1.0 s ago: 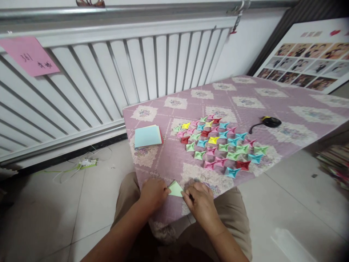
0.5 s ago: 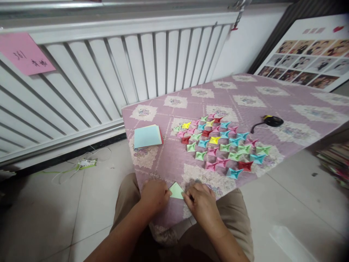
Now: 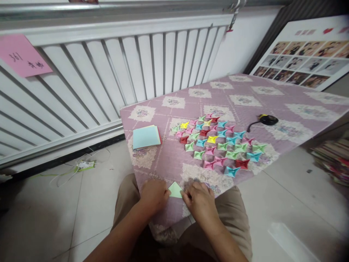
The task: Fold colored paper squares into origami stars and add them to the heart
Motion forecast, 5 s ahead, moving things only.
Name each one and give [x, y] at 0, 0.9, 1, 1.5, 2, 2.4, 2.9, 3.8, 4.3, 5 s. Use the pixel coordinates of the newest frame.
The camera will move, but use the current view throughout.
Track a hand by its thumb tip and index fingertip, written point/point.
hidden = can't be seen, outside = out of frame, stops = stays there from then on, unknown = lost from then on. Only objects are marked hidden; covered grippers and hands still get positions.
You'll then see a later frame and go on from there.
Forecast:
left hand: [168, 191]/[165, 192] [173, 195]/[178, 195] [173, 195]/[177, 194] [168, 193]/[177, 190] [167, 198]/[174, 190] [169, 205]/[176, 194] [170, 206]/[177, 194] [171, 205]/[177, 194] [170, 205]/[176, 194] [159, 204]/[167, 195]
right hand: [184, 192]/[188, 197] [182, 200]/[177, 196] [179, 204]/[173, 196] [173, 209]/[171, 196] [174, 208]/[172, 197] [178, 208]/[175, 198] [189, 205]/[186, 198] [178, 177]/[180, 169] [179, 184]/[180, 173] [178, 188]/[181, 175]

